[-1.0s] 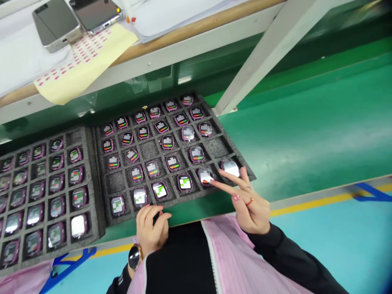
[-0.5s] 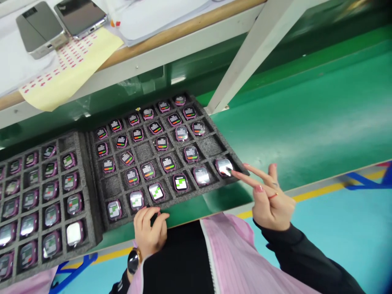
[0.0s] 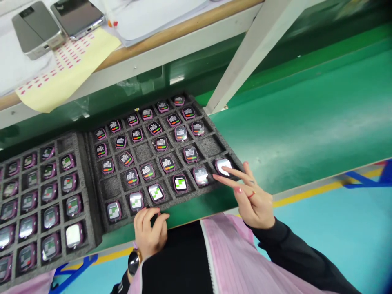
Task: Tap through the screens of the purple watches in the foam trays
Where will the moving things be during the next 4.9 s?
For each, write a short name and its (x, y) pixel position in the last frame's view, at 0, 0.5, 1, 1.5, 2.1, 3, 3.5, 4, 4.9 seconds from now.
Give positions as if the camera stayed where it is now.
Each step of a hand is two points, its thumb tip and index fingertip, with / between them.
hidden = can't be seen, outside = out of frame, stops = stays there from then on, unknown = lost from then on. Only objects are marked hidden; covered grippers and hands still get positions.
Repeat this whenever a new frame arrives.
dark gray foam tray of watches: (162, 157) (162, 157) (162, 157) (162, 157) (162, 157) (162, 157) (162, 157) (162, 157) (169, 169)
left hand: (158, 214)/(166, 215) (159, 216)/(166, 216) (158, 216)/(166, 217) (156, 219)/(165, 219) (138, 198)/(130, 185) (136, 198)/(127, 182) (128, 199)/(118, 187) (124, 200)/(121, 192) (140, 238)/(145, 251)
right hand: (236, 187)/(219, 176) (216, 176)/(201, 164) (191, 174)/(176, 167) (163, 184)/(151, 177) (166, 179)/(151, 169) (174, 170)/(162, 169) (176, 171)/(179, 180) (177, 175)/(178, 182) (218, 150)/(209, 137)

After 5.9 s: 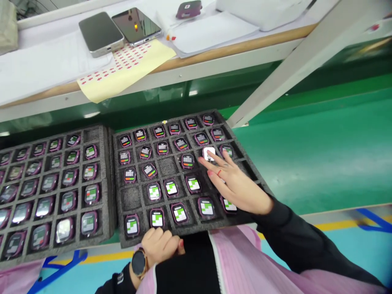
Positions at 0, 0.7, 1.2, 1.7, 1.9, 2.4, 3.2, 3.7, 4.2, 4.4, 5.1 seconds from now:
right hand: (210, 172)/(197, 164) (167, 184)/(155, 174) (151, 187)/(144, 178) (135, 185)/(127, 177) (130, 170)/(123, 163) (145, 169)/(138, 159) (172, 164)/(164, 152) (192, 161)/(185, 143) (213, 152)/(208, 133) (221, 148)/(217, 131) (208, 131)/(201, 120)

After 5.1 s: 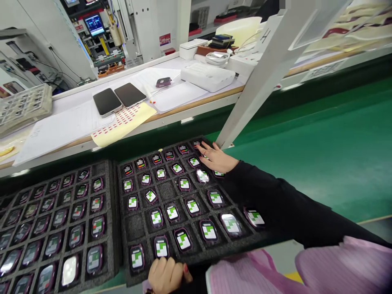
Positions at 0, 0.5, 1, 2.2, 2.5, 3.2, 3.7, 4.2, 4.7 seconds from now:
dark gray foam tray of watches: (184, 200) (183, 201) (182, 203) (179, 204) (178, 205) (182, 201) (179, 190) (180, 186) (178, 187)
purple smartwatch: (137, 258) (137, 258) (137, 258) (137, 258) (137, 258) (137, 258) (137, 258) (137, 258) (133, 236)
purple smartwatch: (255, 217) (255, 217) (255, 217) (255, 217) (255, 217) (255, 217) (255, 217) (255, 217) (245, 204)
left hand: (180, 262)/(180, 273) (181, 263)/(180, 274) (180, 262)/(180, 276) (180, 272)/(179, 280) (179, 273)/(179, 280) (184, 266)/(180, 277) (182, 242)/(178, 254) (169, 236)/(167, 246) (131, 230)/(134, 228)
right hand: (200, 156)/(193, 147) (189, 160)/(180, 150) (175, 168)/(167, 156) (142, 182)/(136, 170) (134, 187)/(128, 175) (250, 181)/(244, 181) (239, 177)/(233, 178) (242, 192)/(238, 194) (241, 195)/(240, 199)

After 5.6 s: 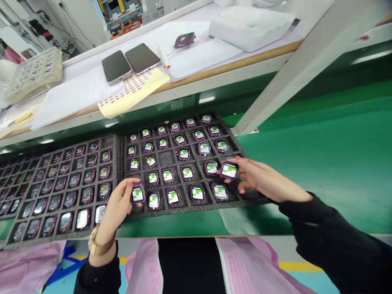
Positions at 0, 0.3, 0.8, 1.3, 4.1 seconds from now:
purple smartwatch: (138, 194) (157, 172) (162, 169) (162, 173) hidden
purple smartwatch: (229, 171) (208, 158) (189, 167) (186, 170) hidden
left hand: (133, 181)/(138, 181) (167, 176)/(161, 160) (163, 174)/(161, 150) (161, 173)/(161, 152) unknown
right hand: (232, 159)/(224, 163) (193, 159)/(186, 148) (179, 164)/(175, 153) (180, 167)/(175, 156) unknown

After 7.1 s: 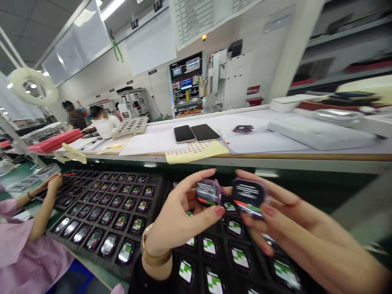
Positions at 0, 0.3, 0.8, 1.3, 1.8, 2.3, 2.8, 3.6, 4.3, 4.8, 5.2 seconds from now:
purple smartwatch: (208, 193) (214, 186) (223, 190) (215, 187) (215, 186) (215, 184) (217, 186) (218, 188) (188, 201) (173, 225) (173, 229)
purple smartwatch: hidden (245, 190) (251, 191) (244, 190) (242, 191) (242, 189) (245, 188) (245, 188) (303, 232) (339, 281) (340, 285)
left hand: (228, 209)/(215, 172) (225, 195)/(216, 167) (225, 190)/(223, 168) (227, 196)/(213, 165) (226, 198)/(212, 166) (225, 195)/(215, 166) (223, 194)/(221, 173) (225, 190)/(222, 175) (191, 200)/(190, 191) (175, 223)/(175, 220) (176, 229)/(173, 223)

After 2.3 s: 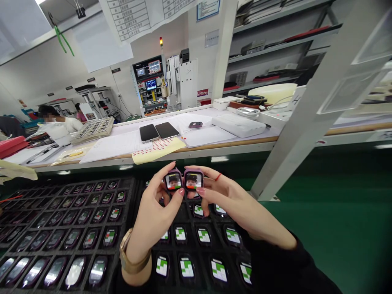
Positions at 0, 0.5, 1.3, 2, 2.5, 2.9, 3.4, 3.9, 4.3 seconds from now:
purple smartwatch: (173, 180) (175, 182) (175, 183) (155, 201) (147, 228) (147, 231) (146, 233) (146, 233) hidden
purple smartwatch: (194, 180) (195, 180) (196, 179) (237, 205) (261, 232) (262, 235) (262, 235) (262, 235) hidden
purple smartwatch: (162, 265) (162, 265) (162, 265) (162, 265) (162, 265) (162, 265) (165, 268) (164, 271) (179, 214)
purple smartwatch: (246, 272) (246, 272) (246, 272) (246, 272) (246, 272) (246, 272) (251, 274) (242, 250) (210, 215)
left hand: (182, 189)/(173, 163) (181, 188)/(178, 169) (182, 184)/(179, 170) (157, 200)/(157, 190) (149, 225)/(149, 221) (150, 230)/(148, 225) (159, 250)/(161, 255) (159, 256)/(162, 261) (176, 205)/(180, 201)
right hand: (192, 182)/(184, 168) (194, 187)/(186, 166) (194, 178)/(185, 168) (232, 217)/(220, 189) (259, 232)/(260, 236) (251, 254)/(258, 273) (246, 261)/(244, 268) (240, 227)/(231, 237) (207, 213)/(199, 199)

